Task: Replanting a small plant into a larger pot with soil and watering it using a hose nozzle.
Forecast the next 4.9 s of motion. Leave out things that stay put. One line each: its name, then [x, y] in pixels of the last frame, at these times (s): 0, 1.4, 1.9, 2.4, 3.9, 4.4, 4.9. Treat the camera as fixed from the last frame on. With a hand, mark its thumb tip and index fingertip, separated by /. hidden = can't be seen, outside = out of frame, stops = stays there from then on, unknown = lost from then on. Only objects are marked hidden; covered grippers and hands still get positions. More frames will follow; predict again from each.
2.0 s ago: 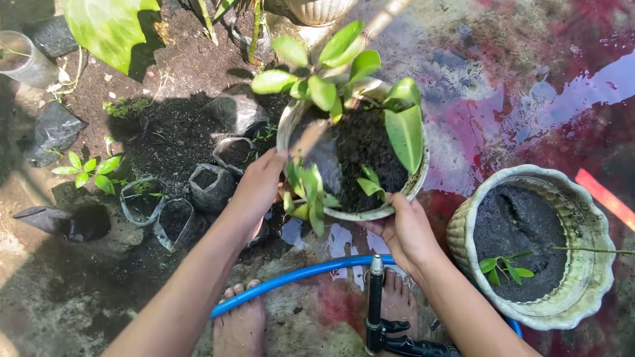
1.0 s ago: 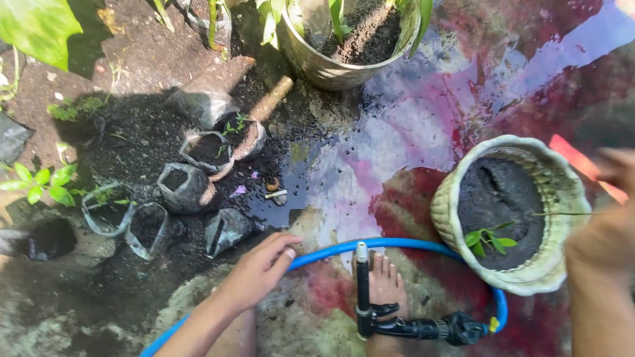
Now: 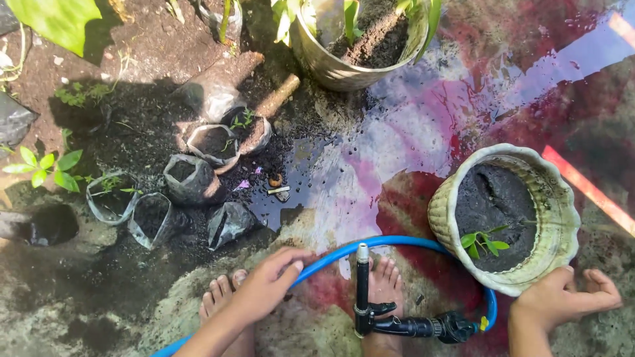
scalloped white pot with seedling and thin stem: [504, 218] [297, 207] [285, 219] [294, 220] [293, 208] stops
black spray nozzle on blue hose: [363, 307] [363, 307] [388, 341] [407, 212] [269, 210] [276, 203] [282, 202]
left hand: [300, 269]/[308, 258] [227, 199]/[223, 176] [225, 200]/[217, 181] [233, 202]/[229, 185] [232, 200]/[228, 185] stops
right hand: [560, 282]/[589, 277] [397, 348]/[373, 310] [436, 340]/[416, 331] [452, 223]/[457, 221] [315, 209]/[348, 202] [320, 203]/[348, 195] [326, 203]/[351, 196]

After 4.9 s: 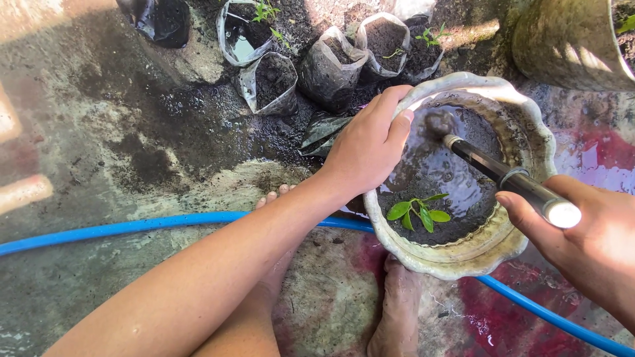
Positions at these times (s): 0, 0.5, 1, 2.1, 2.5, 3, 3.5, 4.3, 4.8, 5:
scalloped white pot with seedling and thin stem: [458, 176] [457, 176] [457, 176] [461, 186] [490, 191] stops
black spray nozzle on blue hose: [516, 182] [516, 183] [538, 219] [563, 296] [568, 272] [559, 270] stops
left hand: [407, 113]/[410, 92] [408, 112]/[410, 91] [408, 113]/[410, 93] [432, 138]/[459, 100] [486, 237]/[534, 198] [461, 259]/[508, 186] [467, 255]/[495, 186] [462, 256]/[493, 199] [471, 249]/[509, 199] [472, 237]/[506, 181]
right hand: [506, 203]/[537, 217] [505, 204]/[533, 194] [528, 242]/[539, 211] [541, 315]/[543, 310] [553, 281]/[553, 285] [546, 282]/[546, 283] [547, 281]/[546, 283] [543, 283]/[545, 284] stops

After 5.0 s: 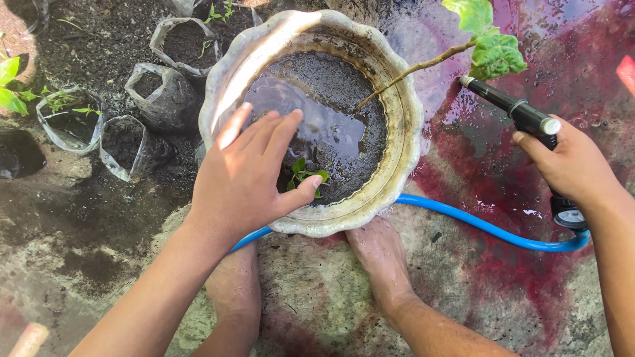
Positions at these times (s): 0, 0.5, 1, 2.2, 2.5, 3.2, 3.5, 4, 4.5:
left hand: [318, 181]/[298, 114] [312, 174]/[277, 100] [318, 185]/[266, 105] [331, 219]/[305, 133] [333, 226]/[311, 144] [343, 243]/[317, 157] [335, 240]/[316, 154] [331, 217]/[322, 134] [337, 227]/[336, 144]

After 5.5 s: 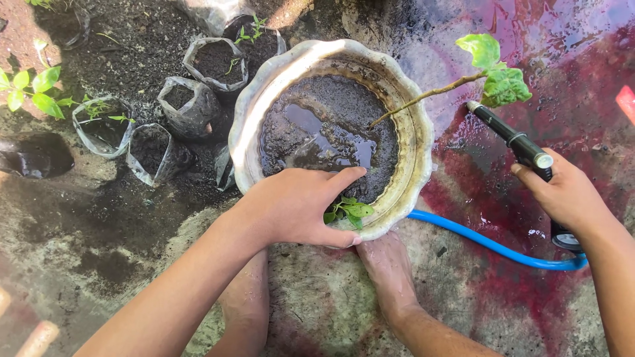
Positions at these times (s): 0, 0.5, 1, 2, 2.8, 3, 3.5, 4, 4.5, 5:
black spray nozzle on blue hose: [520, 143] [522, 145] [520, 146] [520, 146] [521, 147] [517, 147] [533, 143] [516, 217] [458, 187] [453, 186]
left hand: [355, 242]/[361, 169] [359, 231]/[361, 152] [361, 233]/[352, 141] [365, 233]/[347, 160] [347, 221]/[341, 156] [324, 182]/[314, 129] [313, 179]/[306, 116] stops
right hand: [515, 171]/[522, 167] [516, 172]/[524, 171] [514, 173]/[522, 172] [513, 173]/[519, 170] [514, 173]/[521, 172] [512, 175]/[522, 177] [534, 175]/[533, 163] [495, 242]/[497, 221] [458, 209]/[473, 208] [457, 212]/[469, 209]

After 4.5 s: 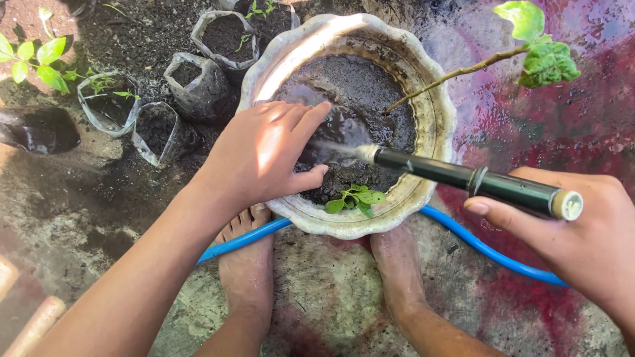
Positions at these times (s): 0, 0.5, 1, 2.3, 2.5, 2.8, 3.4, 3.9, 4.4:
black spray nozzle on blue hose: [481, 181] [476, 181] [463, 186] [396, 180] [397, 181] [391, 185] [385, 186] [384, 188] [404, 185]
left hand: [320, 171]/[323, 104] [324, 168]/[322, 102] [321, 173]/[306, 126] [303, 153]/[309, 130] [304, 146]/[308, 130] [305, 147]/[308, 128] [304, 159]/[304, 134] [307, 155]/[304, 134] [324, 152]/[306, 143]
right hand: [480, 206]/[496, 205] [479, 208]/[491, 206] [464, 214]/[473, 212] [401, 206]/[427, 201] [397, 207]/[425, 200] [392, 215]/[422, 208] [390, 216]/[422, 206] [392, 217]/[427, 208] [412, 214]/[436, 204]

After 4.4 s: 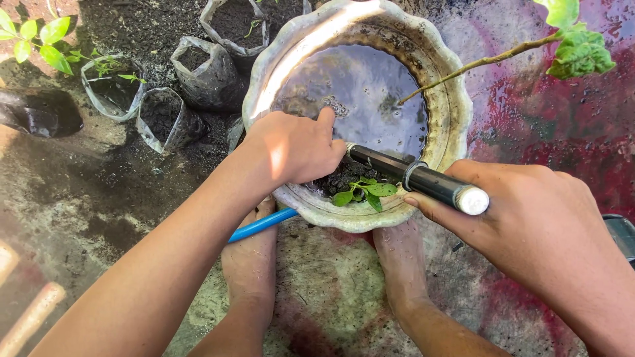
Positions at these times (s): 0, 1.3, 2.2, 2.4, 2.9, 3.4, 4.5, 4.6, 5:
black spray nozzle on blue hose: [416, 177] [361, 193] [370, 175] [370, 175] [378, 174] [376, 176] [383, 183] stops
left hand: [332, 142]/[313, 133] [341, 121]/[329, 125] [337, 120]/[323, 128] [339, 120]/[327, 130] [344, 115]/[329, 126] [344, 117]/[327, 129] [337, 119]/[321, 130] [339, 118]/[326, 127] [342, 117]/[330, 127]
right hand: [424, 206]/[447, 197] [379, 227]/[421, 210] [380, 209]/[424, 201] [380, 206]/[425, 202] [386, 204]/[423, 199] [384, 204]/[425, 201] [390, 212]/[429, 210] stops

